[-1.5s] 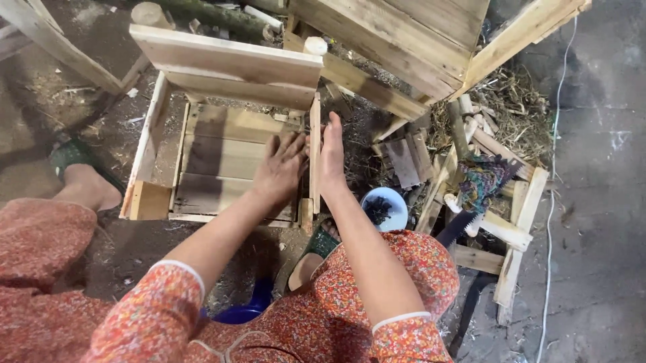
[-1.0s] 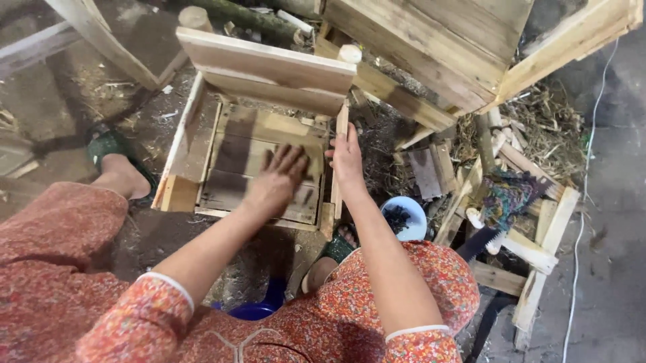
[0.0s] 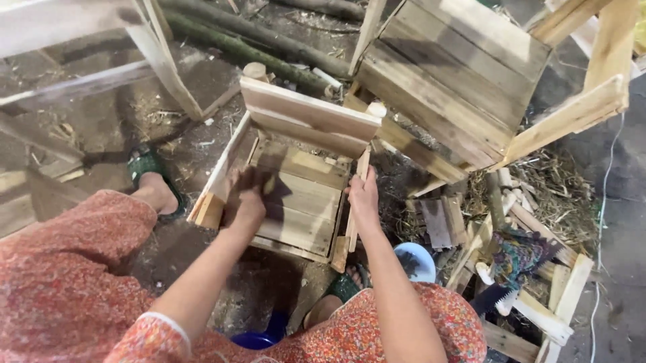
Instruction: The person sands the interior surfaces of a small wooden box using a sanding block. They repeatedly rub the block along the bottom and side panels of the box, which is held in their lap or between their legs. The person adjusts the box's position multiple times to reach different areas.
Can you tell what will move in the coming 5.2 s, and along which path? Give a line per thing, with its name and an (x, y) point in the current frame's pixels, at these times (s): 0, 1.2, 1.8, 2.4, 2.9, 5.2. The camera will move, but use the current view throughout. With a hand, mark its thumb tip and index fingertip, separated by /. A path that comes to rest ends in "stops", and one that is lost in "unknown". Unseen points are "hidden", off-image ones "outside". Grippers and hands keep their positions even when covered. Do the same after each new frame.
dark red-brown sandpaper piece: (247, 185) (192, 148) (216, 166) (212, 235) (191, 197) (261, 160)
left hand: (255, 195)/(261, 180) (200, 158)/(194, 173) (217, 166)/(220, 184) (221, 235)/(224, 230) (194, 207)/(197, 214) (267, 187)/(277, 160)

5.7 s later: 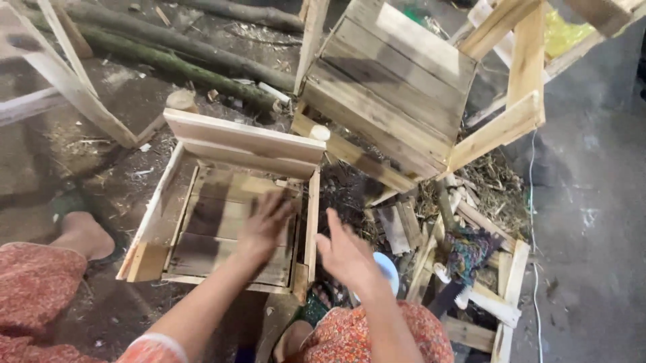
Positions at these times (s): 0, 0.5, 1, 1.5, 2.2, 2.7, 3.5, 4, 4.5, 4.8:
dark red-brown sandpaper piece: (273, 207) (255, 202) (219, 198) (276, 186) (273, 226) (234, 269) (202, 248) (207, 195) (264, 192) (192, 196)
small box-like wooden chair: (234, 207) (240, 210) (241, 200) (240, 189) (235, 196) (240, 195) stops
left hand: (278, 219)/(286, 201) (264, 215)/(272, 197) (233, 211)/(240, 196) (294, 204)/(298, 181) (281, 250)/(293, 223) (234, 282)/(259, 268) (217, 266)/(215, 240) (213, 221)/(225, 192) (288, 209)/(287, 190) (211, 215)/(217, 186)
right hand: (319, 237)/(333, 211) (307, 217)/(325, 203) (309, 211)/(323, 197) (321, 205)/(324, 193) (317, 203)/(322, 194) (315, 204)/(320, 194) stops

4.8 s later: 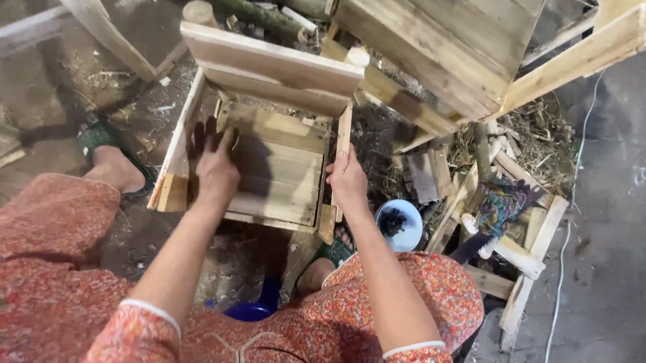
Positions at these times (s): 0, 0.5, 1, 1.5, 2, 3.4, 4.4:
dark red-brown sandpaper piece: (214, 141) (259, 176) (290, 169) (291, 238) (300, 274) (224, 30) (264, 40)
small box-like wooden chair: (268, 143) (263, 143) (264, 140) (266, 137) (265, 140) (279, 168) (260, 154)
left hand: (234, 162)/(240, 131) (263, 192)/(273, 172) (302, 189)/(311, 166) (289, 245)/(306, 235) (317, 277)/(313, 286) (236, 143)/(220, 117) (286, 60)/(304, 34)
right hand: (342, 156)/(349, 145) (342, 154)/(348, 144) (344, 154)/(350, 144) (343, 152)/(350, 142) (343, 151)/(350, 142) (226, 46)/(197, 7) (322, 150)/(346, 123)

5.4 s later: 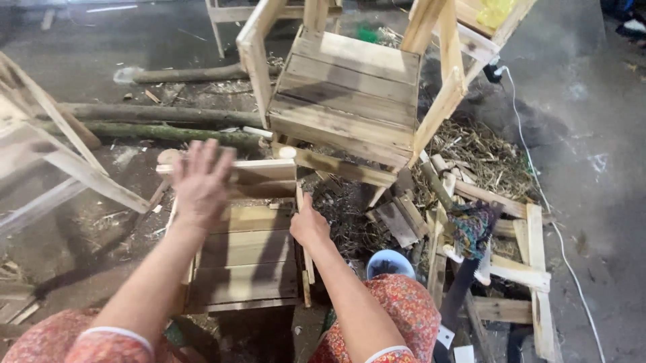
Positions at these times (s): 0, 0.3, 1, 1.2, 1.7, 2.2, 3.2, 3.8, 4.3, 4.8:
dark red-brown sandpaper piece: (205, 166) (287, 161) (172, 143) (166, 177) (173, 194) (162, 257) (153, 276) (178, 315) (177, 318) (152, 276)
small box-like wooden chair: (242, 240) (240, 234) (252, 234) (250, 232) stops
left hand: (227, 170)/(232, 149) (299, 171)/(313, 151) (176, 147)/(190, 146) (170, 169)/(186, 174) (179, 194)/(188, 207) (168, 255)/(176, 274) (154, 273)/(166, 295) (192, 321)/(178, 323) (172, 304)/(182, 301) (174, 284)/(163, 266)
right hand: (299, 214)/(309, 196) (298, 215)/(307, 197) (311, 212)/(318, 196) (310, 212)/(317, 197) (308, 209)/(315, 194) (311, 208)/(318, 193) (305, 209)/(313, 193) stops

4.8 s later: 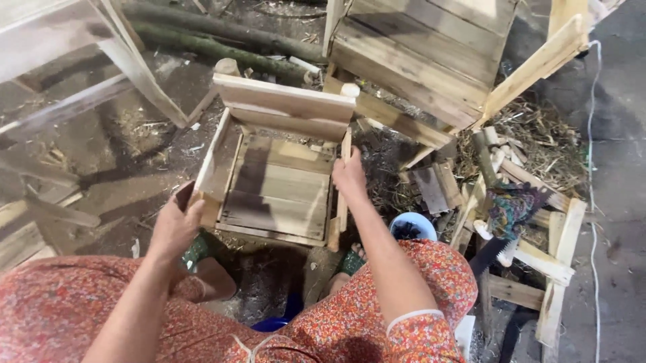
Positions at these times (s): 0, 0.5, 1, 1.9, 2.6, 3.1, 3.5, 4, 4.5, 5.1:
dark red-brown sandpaper piece: (185, 195) (275, 202) (351, 147) (345, 208) (322, 212) (332, 174) (332, 151) (322, 226) (323, 234) (321, 233)
small box-like wooden chair: (279, 169) (275, 166) (270, 173) (262, 166) (249, 158) (254, 171) (250, 165) (263, 171) (263, 169) (260, 165)
left hand: (205, 206)/(195, 187) (271, 201)/(275, 190) (307, 208)/(302, 185) (308, 205)/(303, 182) (328, 225)/(325, 214) (326, 186)/(334, 164) (338, 158)/(335, 139) (316, 240)/(325, 218) (313, 237)/(315, 219) (325, 263)/(316, 219)
right hand: (339, 161)/(350, 148) (317, 202)/(310, 161) (351, 145)/(351, 148) (355, 195)/(338, 198) (337, 199)/(327, 181) (337, 200)/(346, 188) (346, 197)/(346, 182) (361, 199)/(358, 184) stops

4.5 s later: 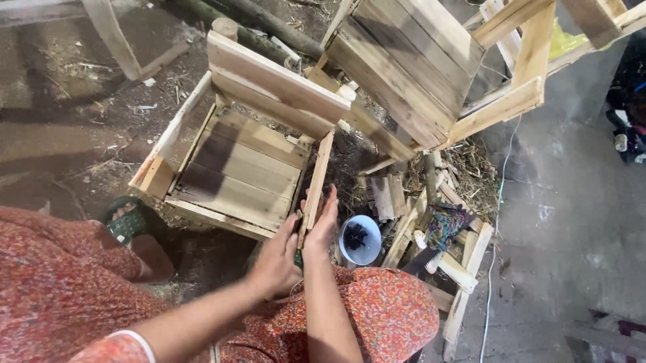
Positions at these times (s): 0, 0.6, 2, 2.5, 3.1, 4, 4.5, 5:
dark red-brown sandpaper piece: (299, 228) (300, 227) (272, 203) (305, 208) (330, 239) (354, 222) (337, 154) (358, 129)
small box-like wooden chair: (245, 151) (246, 146) (247, 147) (247, 147) (255, 155) (258, 144) (252, 153) (234, 154)
left hand: (289, 230)/(291, 212) (300, 258)/(298, 212) (272, 231)/(280, 202) (293, 227)/(297, 206) (321, 226)/(315, 209) (319, 234)/(312, 193) (298, 252)/(298, 211) (285, 199)/(282, 171)
right hand: (339, 199)/(336, 186) (339, 201)/(334, 184) (337, 197)/(332, 185) (361, 214)/(354, 189) (306, 243)/(303, 246) (346, 231)/(355, 221) (333, 157)/(339, 145) (349, 131)/(369, 105)

